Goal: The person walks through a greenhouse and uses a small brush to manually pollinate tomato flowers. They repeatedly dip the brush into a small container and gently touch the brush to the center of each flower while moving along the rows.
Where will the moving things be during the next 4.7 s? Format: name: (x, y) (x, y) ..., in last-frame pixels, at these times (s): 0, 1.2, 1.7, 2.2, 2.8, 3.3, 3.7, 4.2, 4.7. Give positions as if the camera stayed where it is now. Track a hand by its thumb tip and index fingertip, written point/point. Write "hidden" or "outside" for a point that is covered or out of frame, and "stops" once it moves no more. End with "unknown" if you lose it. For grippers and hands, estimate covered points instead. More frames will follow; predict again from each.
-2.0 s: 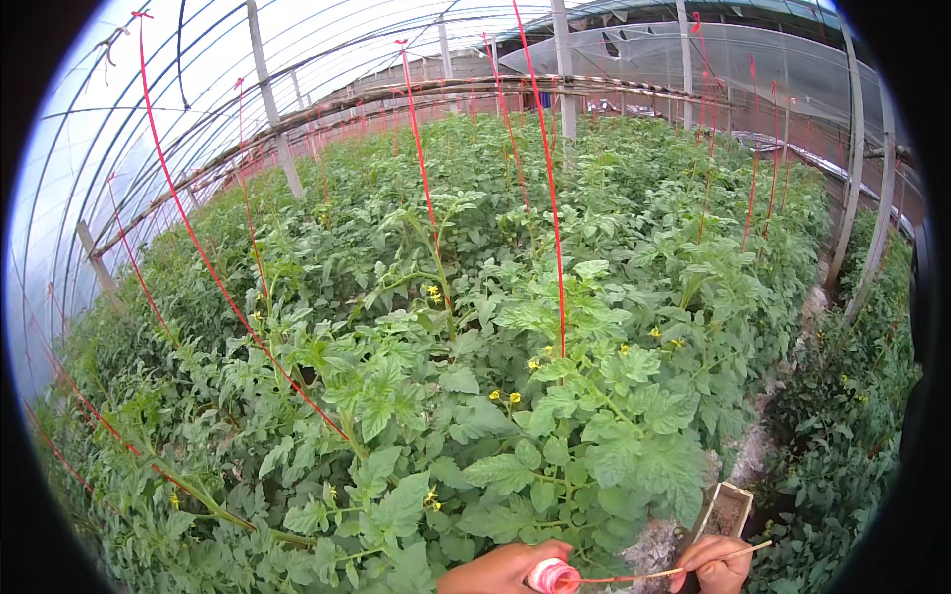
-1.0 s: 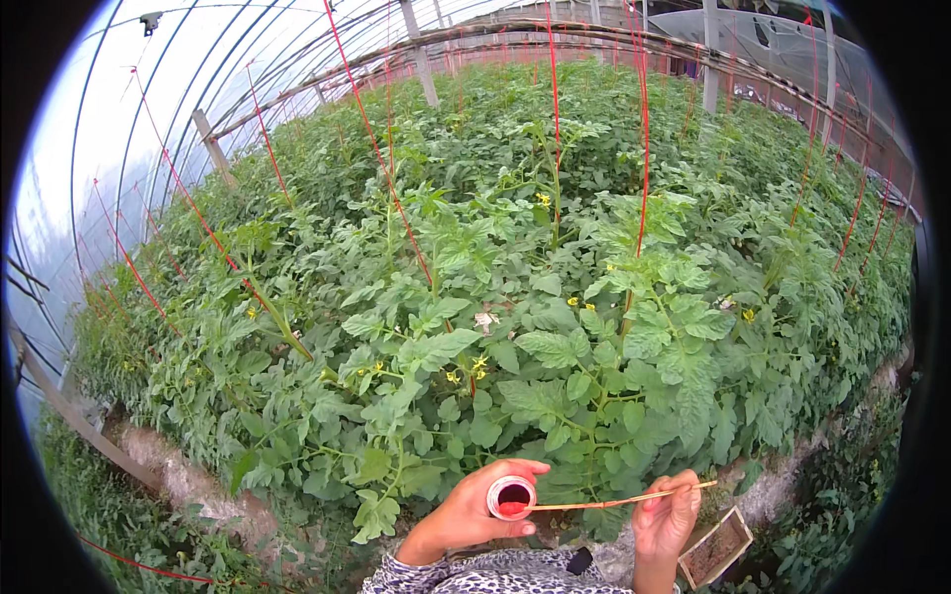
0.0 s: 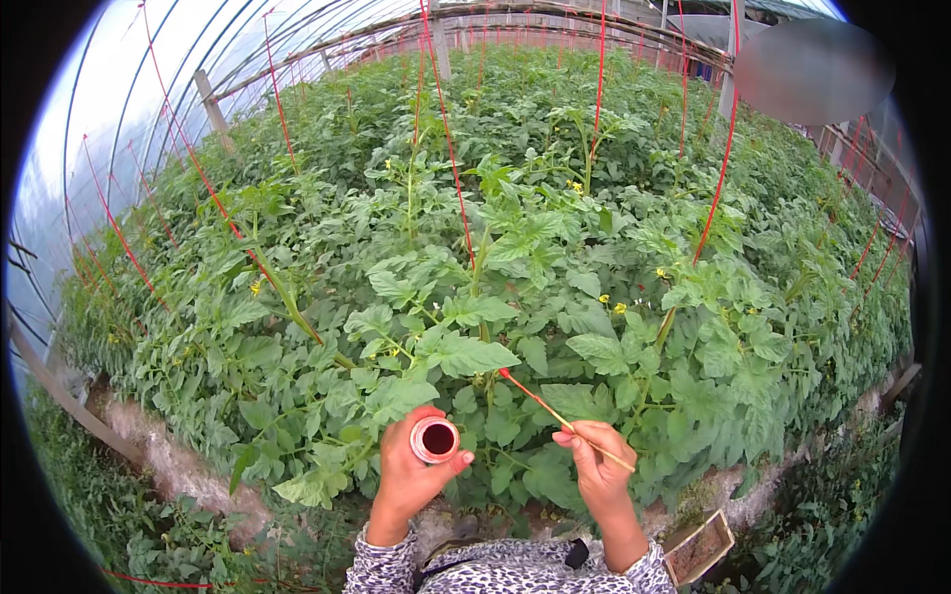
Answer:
small open bottle of red liquid: (434, 441) (669, 458) (674, 465) (676, 471) (644, 473) (648, 481) (642, 484) (587, 435) (604, 498)
thin wooden brush with red tip: (566, 422) (699, 394) (697, 365) (704, 363) (642, 325) (629, 326) (626, 328) (673, 406) (732, 579)
left hand: (477, 453)/(444, 420) (663, 493)/(686, 443) (672, 496)/(696, 447) (668, 503)/(695, 459) (644, 504)/(673, 438) (645, 507)/(679, 430) (636, 509)/(670, 439) (588, 477)/(603, 436) (604, 552)/(625, 500)
right hand: (575, 440)/(577, 430) (698, 434)/(707, 416) (691, 402)/(698, 378) (699, 399)/(704, 376) (652, 344)/(648, 330) (636, 337)/(628, 323) (629, 338)/(621, 324) (667, 442)/(681, 414) outside/(757, 592)

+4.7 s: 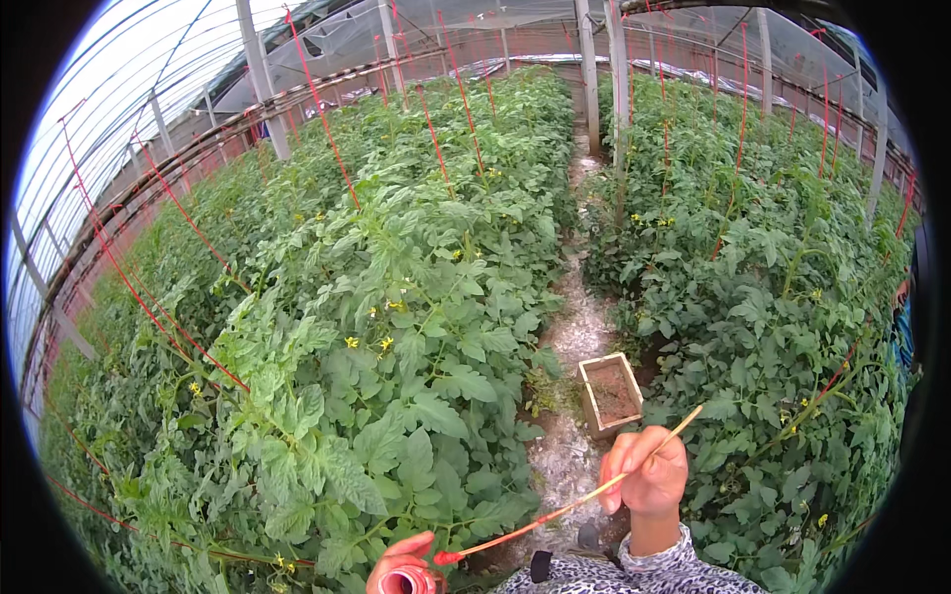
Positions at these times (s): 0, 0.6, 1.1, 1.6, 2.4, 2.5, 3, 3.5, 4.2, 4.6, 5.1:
small open bottle of red liquid: (406, 582) (526, 447) (416, 324) (396, 322) (489, 294) (492, 286) (494, 268) (494, 268) (476, 264) (459, 276) (446, 325)
thin wooden brush with red tip: (580, 502) (656, 376) (594, 305) (557, 299) (527, 283) (514, 285) (464, 285) (460, 304) (459, 293) (491, 276) (534, 247)
left hand: outside/(428, 558) (565, 444)/(527, 434) (449, 329)/(407, 323) (427, 327)/(395, 320) (508, 291)/(475, 276) (509, 285)/(475, 271) (504, 267)/(477, 268) (509, 266)/(477, 263) (496, 265)/(464, 255) (484, 270)/(454, 265) (483, 317)/(444, 314)
right hand: (657, 463)/(627, 468) (697, 332)/(688, 343) (648, 263)/(636, 268) (590, 254)/(582, 265) (565, 247)/(556, 253) (550, 259)/(543, 260) (486, 287)/(478, 280) (480, 306)/(471, 301) (480, 298)/(469, 288) (524, 266)/(512, 265) (570, 214)/(565, 221)

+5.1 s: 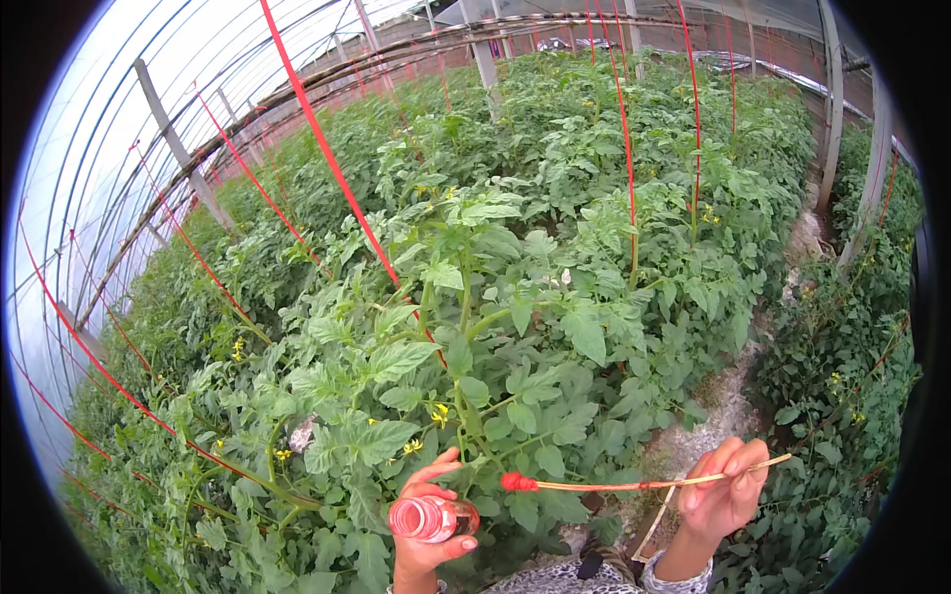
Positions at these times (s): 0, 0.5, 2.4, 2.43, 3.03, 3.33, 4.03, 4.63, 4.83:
small open bottle of red liquid: (432, 518) (385, 516) (608, 385) (605, 386) (606, 388) (603, 388) (599, 391) (600, 383) (614, 369)
thin wooden brush with red tip: (649, 484) (611, 427) (732, 302) (728, 303) (678, 282) (676, 279) (698, 266) (750, 301) (764, 282)
left hand: (484, 541)/(453, 492) (430, 532)/(399, 490) (643, 394)/(608, 364) (642, 393)/(606, 365) (636, 395)/(606, 366) (633, 394)/(604, 371) (629, 398)/(601, 379) (633, 394)/(604, 359) (645, 380)/(619, 354)
right hand: (743, 472)/(728, 470) (675, 470)/(658, 443) (759, 310)/(750, 306) (754, 311)/(745, 307) (688, 294)/(686, 285) (687, 291)/(683, 281) (710, 278)/(709, 271) (771, 312)/(766, 307) (778, 296)/(776, 290)

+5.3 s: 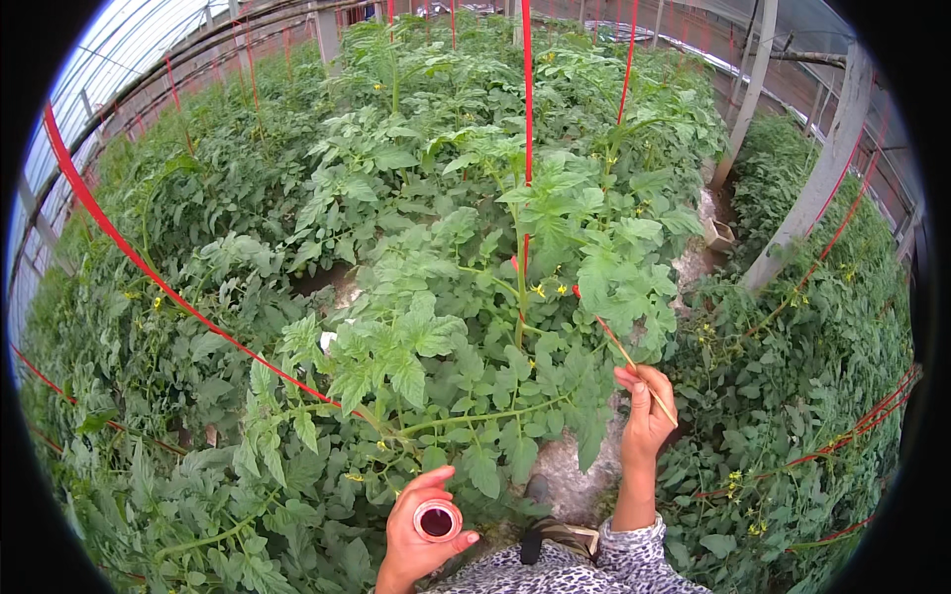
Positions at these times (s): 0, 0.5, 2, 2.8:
small open bottle of red liquid: (437, 521) (574, 457) (617, 294) (616, 293)
thin wooden brush with red tip: (627, 356) (689, 340) (661, 185) (646, 186)
left hand: (484, 535)/(449, 499) (599, 485)/(592, 441) (639, 308)/(622, 284) (635, 302)/(619, 283)
right hand: (640, 381)/(638, 367) (709, 361)/(704, 353) (670, 199)/(666, 189) (657, 201)/(653, 191)

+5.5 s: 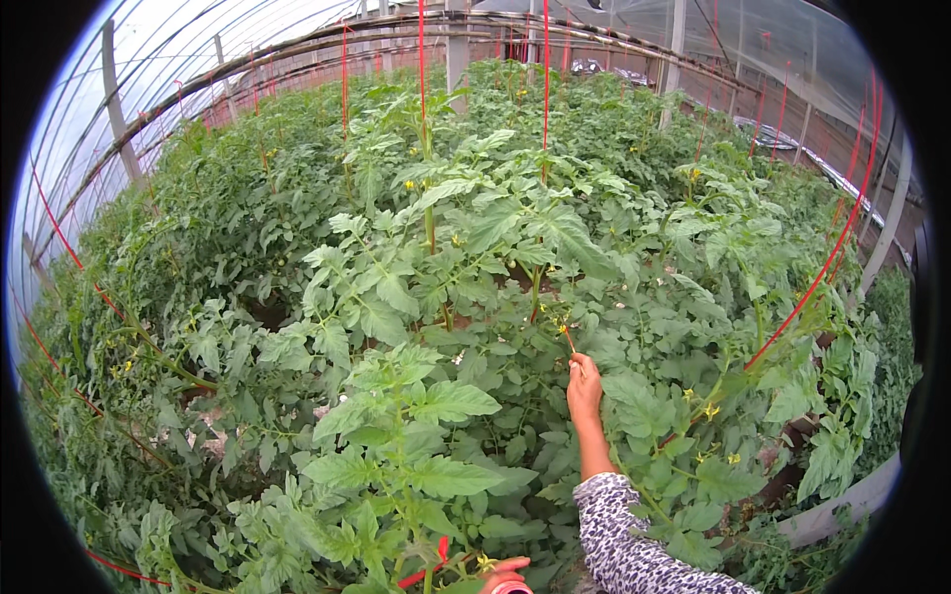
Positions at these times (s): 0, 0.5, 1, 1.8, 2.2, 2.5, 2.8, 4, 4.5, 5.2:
small open bottle of red liquid: hidden hidden outside outside (699, 589) (686, 584) (683, 578) (702, 588) (779, 502) (793, 420)
thin wooden brush with red tip: (572, 349) (577, 344) (555, 422) (787, 572) (760, 534) (758, 523) (785, 552) (788, 589) (800, 514) (837, 453)
right hand: (576, 364)/(574, 357) (580, 359)/(578, 351) (555, 459)/(553, 436) (823, 564)/(813, 563) (775, 543)/(768, 538) (772, 532)/(764, 525) (820, 546)/(807, 547) (807, 585)/(796, 586) (831, 512)/(821, 515) (846, 460)/(844, 454)

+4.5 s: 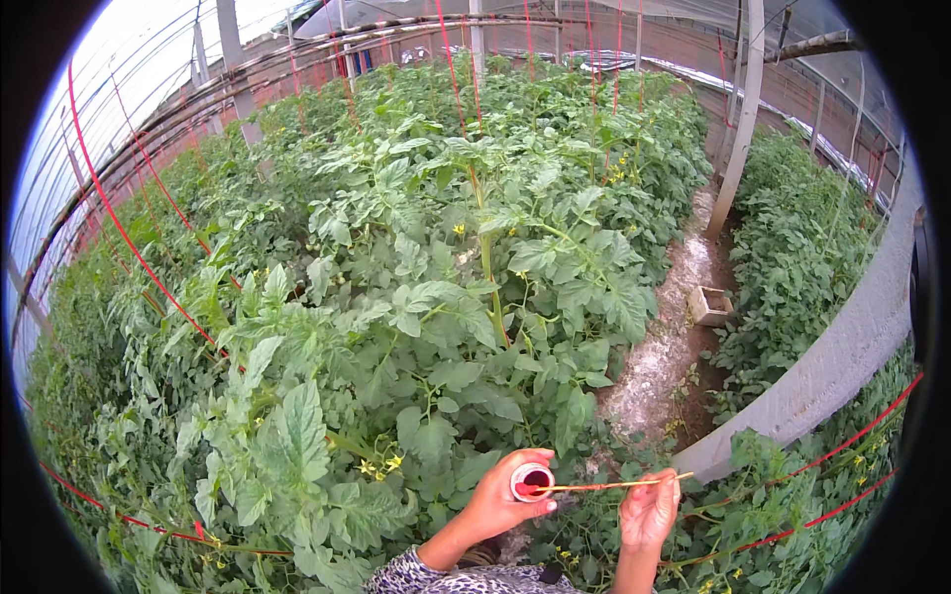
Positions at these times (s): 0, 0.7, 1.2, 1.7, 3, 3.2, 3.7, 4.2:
small open bottle of red liquid: (532, 483) (505, 379) (512, 291) (563, 296) (567, 301) (569, 304) (564, 303) (529, 314)
thin wooden brush with red tip: (608, 486) (673, 385) (628, 274) (603, 241) (579, 207) (574, 206) (575, 203) (597, 214)
left hand: (554, 504)/(547, 463) (532, 391)/(510, 349) (536, 300)/(509, 265) (571, 301)/(550, 278) (578, 306)/(556, 286) (580, 308)/(559, 289) (575, 310)/(554, 287) (555, 317)/(537, 298)
right hand: (674, 476)/(658, 480) (696, 390)/(686, 385) (667, 292)/(660, 290) (672, 271)/(673, 248) (614, 191)/(612, 197) (611, 188)/(607, 196) (612, 188)/(609, 192) (628, 212)/(621, 211)

